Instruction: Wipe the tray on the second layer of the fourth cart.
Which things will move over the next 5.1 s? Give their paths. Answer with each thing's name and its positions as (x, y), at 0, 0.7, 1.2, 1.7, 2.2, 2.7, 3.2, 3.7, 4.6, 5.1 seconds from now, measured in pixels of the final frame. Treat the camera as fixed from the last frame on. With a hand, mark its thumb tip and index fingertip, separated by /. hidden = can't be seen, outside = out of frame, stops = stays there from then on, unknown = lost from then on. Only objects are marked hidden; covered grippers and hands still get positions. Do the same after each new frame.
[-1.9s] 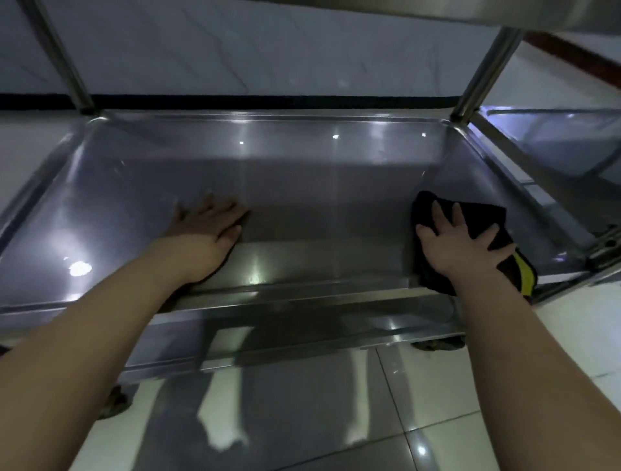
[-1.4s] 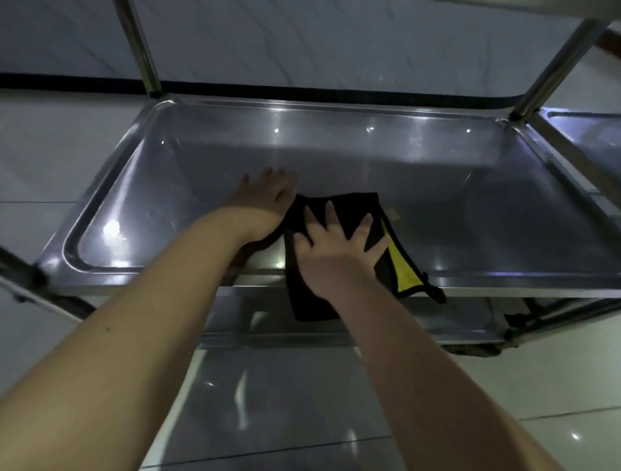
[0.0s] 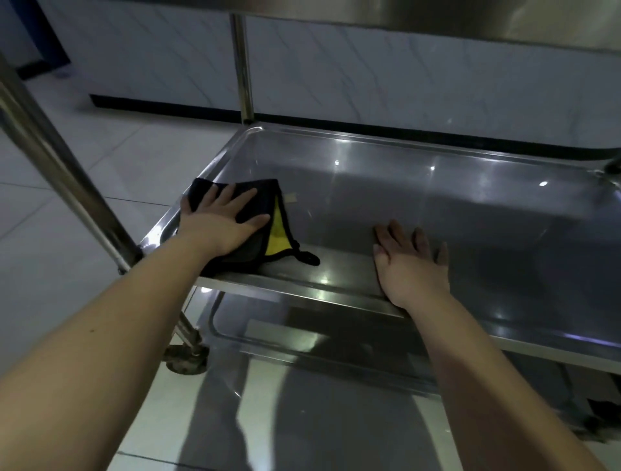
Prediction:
black and yellow cleaning cloth: (240, 223) (209, 237) (342, 275) (341, 275) (390, 272) (479, 352) (450, 461) (443, 378) (481, 380) (530, 385)
left hand: (266, 215)/(255, 188) (235, 227)/(225, 198) (382, 268)/(373, 234) (316, 241)/(308, 233) (406, 226)/(404, 193) (441, 332)/(449, 311) (410, 429)/(421, 419) (418, 357)/(422, 331) (403, 348)/(407, 326) (428, 326)/(428, 306)
right hand: (380, 244)/(378, 221) (380, 248)/(380, 224) (400, 245)/(388, 224) (362, 245)/(353, 218) (421, 220)/(410, 203) (574, 343)/(557, 321) (515, 460)/(498, 449) (454, 381)/(462, 352) (447, 356)/(467, 336) (499, 361)/(517, 342)

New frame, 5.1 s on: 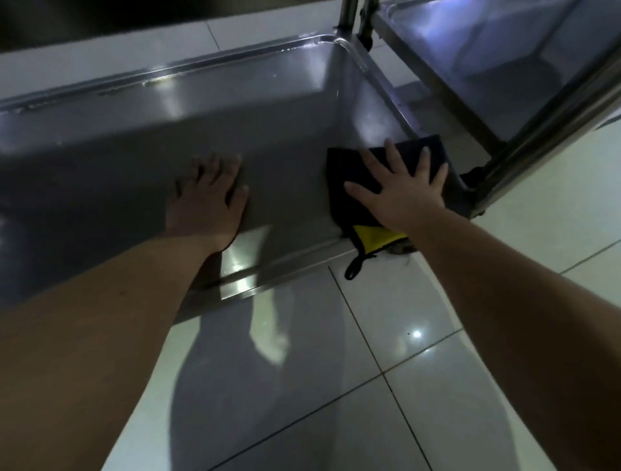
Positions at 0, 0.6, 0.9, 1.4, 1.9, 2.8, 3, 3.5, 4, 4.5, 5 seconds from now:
black and yellow cleaning cloth: (393, 192) (276, 187) (365, 163) (267, 172) (378, 135) (297, 137) (237, 167) (355, 181) (172, 265) (141, 272) outside
left hand: (243, 186)/(234, 155) (192, 186)/(176, 153) (205, 182)/(196, 156) (203, 184)/(194, 155) (191, 183)/(187, 152) (187, 182)/(178, 149) (181, 185)/(171, 153) (185, 178)/(173, 147) (72, 249)/(64, 208) (192, 249)/(172, 208) (36, 296)/(21, 251)
right hand: (348, 182)/(365, 145) (229, 183)/(244, 144) (318, 152)/(330, 120) (212, 172)/(218, 137) (326, 121)/(348, 97) (246, 133)/(260, 103) (182, 165)/(186, 134) (305, 162)/(322, 134) (109, 284)/(96, 228) (201, 236)/(204, 202) (80, 268)/(75, 231)

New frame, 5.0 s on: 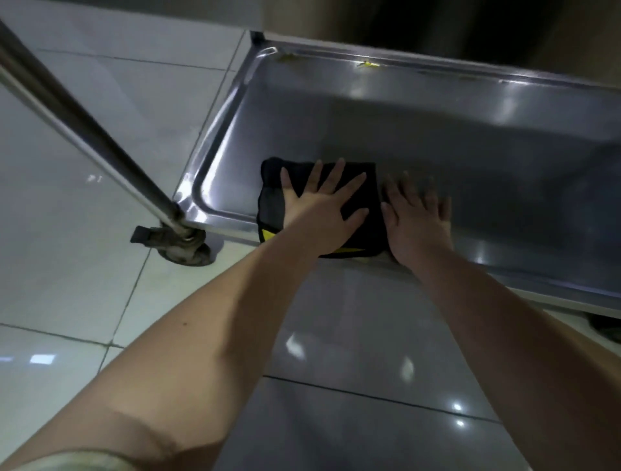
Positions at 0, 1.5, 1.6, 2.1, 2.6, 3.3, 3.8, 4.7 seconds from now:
black and yellow cleaning cloth: (320, 208) (241, 141) (269, 141) (402, 164) (291, 130) (411, 155) (249, 172) (428, 247)
left hand: (365, 208)/(364, 172) (279, 131)/(273, 106) (312, 132)/(307, 107) (452, 169)/(455, 142) (332, 124)/(326, 101) (459, 162)/(460, 134) (292, 168)/(290, 140) (485, 268)/(479, 226)
right hand: (387, 202)/(390, 174) (423, 201)/(433, 174) (423, 202)/(434, 174) (456, 181)/(464, 156) (452, 187)/(463, 163) (478, 180)/(487, 162) (443, 191)/(467, 168) (485, 227)/(484, 206)

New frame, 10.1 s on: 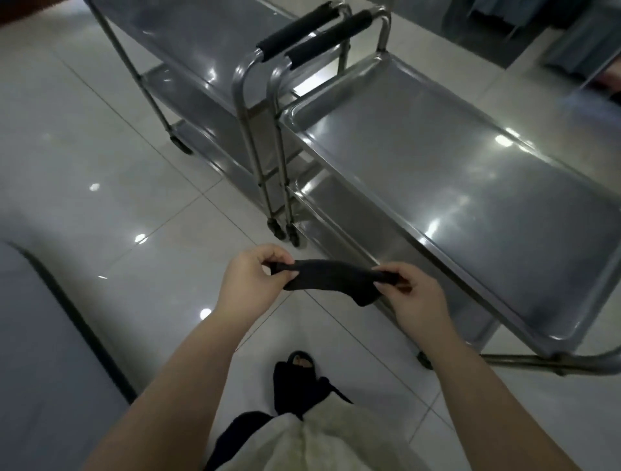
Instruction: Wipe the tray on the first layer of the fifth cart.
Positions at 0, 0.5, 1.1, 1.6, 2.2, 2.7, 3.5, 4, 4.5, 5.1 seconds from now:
black and yellow cleaning cloth: (333, 278) (352, 283) (389, 331) (401, 313) (431, 336) (415, 318) (407, 310) (371, 279) (408, 305) (363, 262)
left hand: (293, 272)/(293, 267) (327, 267)/(331, 261) (376, 315)/(377, 313) (386, 299)/(389, 296) (389, 285)/(399, 280) (388, 278)/(399, 276) (375, 260)/(383, 253) (372, 260)/(382, 254) (371, 254)/(379, 250) (378, 270)/(385, 259)
right hand: (376, 284)/(374, 272) (383, 306)/(384, 294) (413, 337)/(415, 331) (405, 312)/(419, 309) (426, 320)/(445, 323) (405, 306)/(422, 301) (397, 299)/(413, 293) (357, 270)/(372, 262) (400, 288)/(418, 288) (382, 275)/(391, 268)

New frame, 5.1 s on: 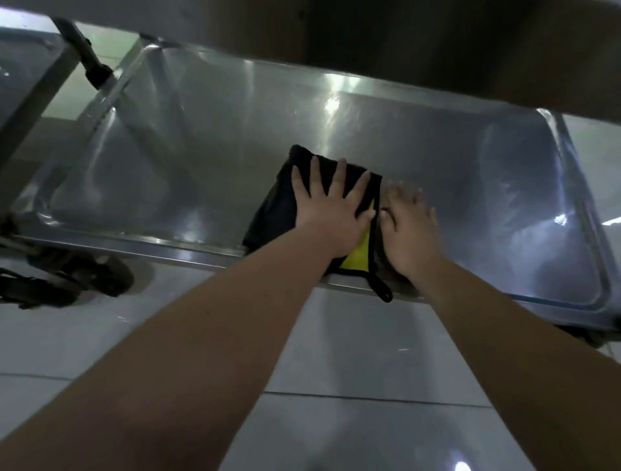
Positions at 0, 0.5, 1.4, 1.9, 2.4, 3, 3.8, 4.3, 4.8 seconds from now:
black and yellow cleaning cloth: (318, 214) (283, 169) (276, 214) (197, 212) (88, 207) (225, 219) (201, 170) (200, 201) (205, 223)
left hand: (371, 205)/(364, 169) (326, 158)/(332, 132) (321, 206)/(328, 176) (240, 196)/(238, 164) (128, 186)/(121, 153) (244, 210)/(250, 172) (242, 162)/(229, 126) (239, 198)/(230, 156) (252, 214)/(231, 173)
right hand: (387, 210)/(391, 181) (395, 210)/(406, 185) (394, 234)/(405, 205) (283, 220)/(289, 186) (278, 221)/(285, 191) (285, 224)/(290, 192) (266, 219)/(281, 187) (295, 203)/(311, 191) (450, 265)/(449, 245)

